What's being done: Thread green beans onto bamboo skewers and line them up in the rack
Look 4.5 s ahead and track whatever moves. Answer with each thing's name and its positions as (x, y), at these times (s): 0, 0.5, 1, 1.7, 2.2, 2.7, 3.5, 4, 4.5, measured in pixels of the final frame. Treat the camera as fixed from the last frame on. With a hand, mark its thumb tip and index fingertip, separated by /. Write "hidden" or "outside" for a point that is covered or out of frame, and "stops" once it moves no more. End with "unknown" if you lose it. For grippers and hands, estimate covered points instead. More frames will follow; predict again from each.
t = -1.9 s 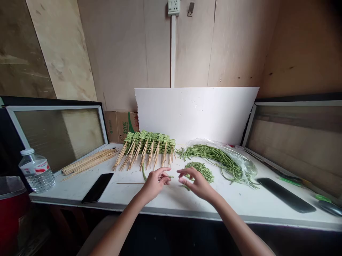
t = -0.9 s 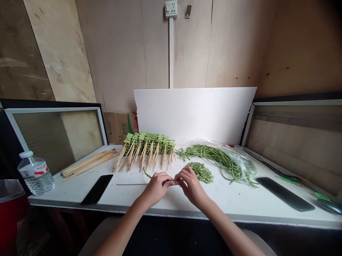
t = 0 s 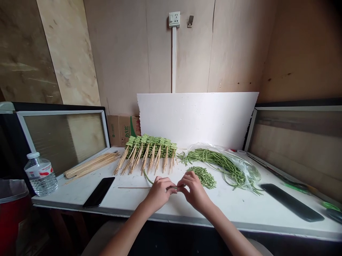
long green bean: (155, 186) (155, 186) (152, 183) (155, 184) (156, 188) (157, 182) (157, 183) (158, 180) (164, 185)
left hand: (177, 188)/(178, 190) (173, 189)/(177, 197) (169, 190)/(174, 195) (171, 185)/(173, 180) (172, 190)/(174, 193) (172, 186)/(176, 187) (165, 184)/(171, 190) (164, 181)/(172, 178) (170, 186)/(175, 171)
right hand: (178, 187)/(177, 189) (177, 188)/(179, 192) (193, 178)/(195, 181) (185, 178)/(186, 186) (178, 186)/(177, 185) (176, 187)/(176, 189) (186, 178)/(188, 181) (184, 183)/(190, 189) (174, 190)/(174, 184)

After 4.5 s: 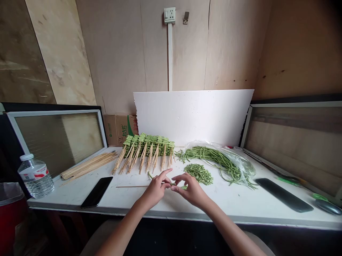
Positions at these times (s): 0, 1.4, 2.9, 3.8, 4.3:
long green bean: (162, 183) (148, 177) (150, 177) (152, 181) (165, 182)
left hand: (168, 184)/(172, 169) (168, 181)/(172, 184) (166, 177)/(168, 180) (163, 181)/(172, 178) (169, 184)/(173, 184)
right hand: (172, 187)/(171, 182) (173, 182)/(173, 183) (183, 176)/(184, 177) (183, 175)/(185, 183) (176, 182)/(175, 182)

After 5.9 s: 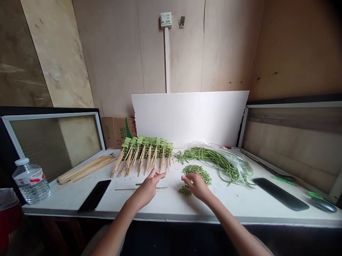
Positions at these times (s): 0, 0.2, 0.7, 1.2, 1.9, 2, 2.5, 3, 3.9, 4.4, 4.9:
long green bean: (143, 184) (158, 183) (160, 185) (161, 188) (147, 184) (147, 184) (154, 183) (159, 181) (168, 186) (164, 190) (160, 182)
left hand: (156, 182)/(167, 173) (163, 184)/(171, 172) (165, 185)/(171, 187) (165, 193)/(171, 200) (161, 182)/(167, 180) (161, 182)/(166, 179) (161, 183)/(167, 180) (162, 183)/(167, 177) (167, 186)/(172, 192) (166, 188)/(171, 194) (167, 181)/(166, 184)
right hand: (182, 176)/(184, 184) (172, 187)/(171, 178) (171, 187)/(171, 186) (173, 190)/(172, 193) (182, 179)/(186, 184) (184, 178)/(188, 186) (186, 175)/(192, 188) (186, 173)/(190, 187) (172, 186)/(172, 188) (172, 188)/(172, 193) (187, 181)/(189, 185)

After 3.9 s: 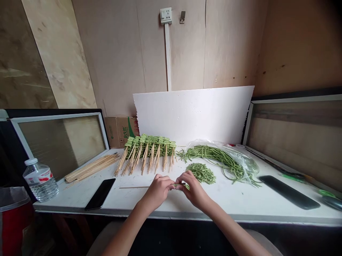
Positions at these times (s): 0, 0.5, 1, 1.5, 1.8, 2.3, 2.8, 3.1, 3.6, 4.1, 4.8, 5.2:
long green bean: (172, 185) (168, 189) (164, 180) (167, 190) (170, 190) (172, 184) (175, 188) (172, 186) (173, 183) (171, 186) (173, 182) hidden
left hand: (170, 185)/(176, 191) (170, 187)/(174, 193) (170, 179)/(170, 183) (175, 182)/(171, 171) (176, 184)/(174, 173) (178, 184)/(179, 184) (176, 191)/(177, 197) (177, 187)/(178, 190) (176, 183)/(178, 185) (175, 183)/(176, 188) (173, 179)/(173, 181) (165, 178)/(166, 180)
right hand: (176, 185)/(176, 187) (175, 187)/(176, 192) (190, 180)/(193, 183) (181, 180)/(178, 174) (175, 187)/(174, 187) (178, 181)/(177, 183) (179, 187)/(177, 192) (177, 185)/(176, 187) (180, 183)/(177, 184) (178, 182)/(178, 185) (175, 182)/(174, 183) (178, 179)/(175, 178)

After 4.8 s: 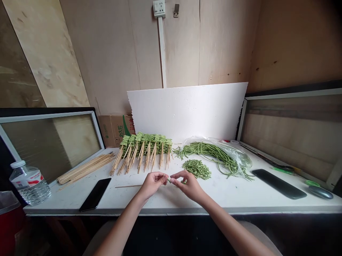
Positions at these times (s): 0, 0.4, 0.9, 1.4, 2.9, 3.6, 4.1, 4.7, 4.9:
bamboo skewer with bean pieces: (139, 186) (139, 186) (144, 185) (144, 170) (152, 169) (152, 170) (154, 169) (157, 170) (158, 169)
short green bean piece: hidden (172, 174) (177, 170) (181, 168) (181, 169) (181, 168) (181, 167) stops
left hand: (168, 176)/(169, 178) (161, 176)/(162, 177) (134, 185)/(134, 186) (131, 175)/(131, 176) (137, 169)/(140, 172) (136, 170)/(139, 172) (137, 171)/(141, 171) (142, 171)/(145, 173) (144, 170)/(147, 174)
right hand: (171, 179)/(170, 179) (174, 176)/(171, 175) (179, 169)/(176, 171) (183, 165)/(180, 167) (182, 166)/(179, 167) (183, 168)/(180, 169) stops

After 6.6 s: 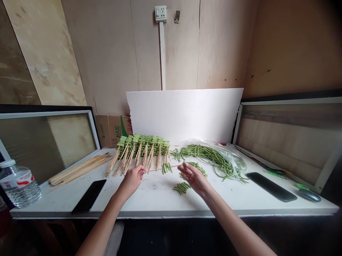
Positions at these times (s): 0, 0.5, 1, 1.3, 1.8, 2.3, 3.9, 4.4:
short green bean piece: (184, 164) (184, 164) (184, 165) (183, 167) (183, 166) (182, 167) (173, 167) (174, 167)
short green bean piece: hidden hidden hidden hidden hidden hidden (187, 185) (186, 164)
right hand: (186, 164)/(183, 165) (186, 164)/(183, 165) (185, 164)/(183, 165) (185, 166)/(182, 166) (184, 166)/(182, 166) (184, 167)/(182, 166) (183, 183)/(191, 183) (188, 164)/(186, 166)

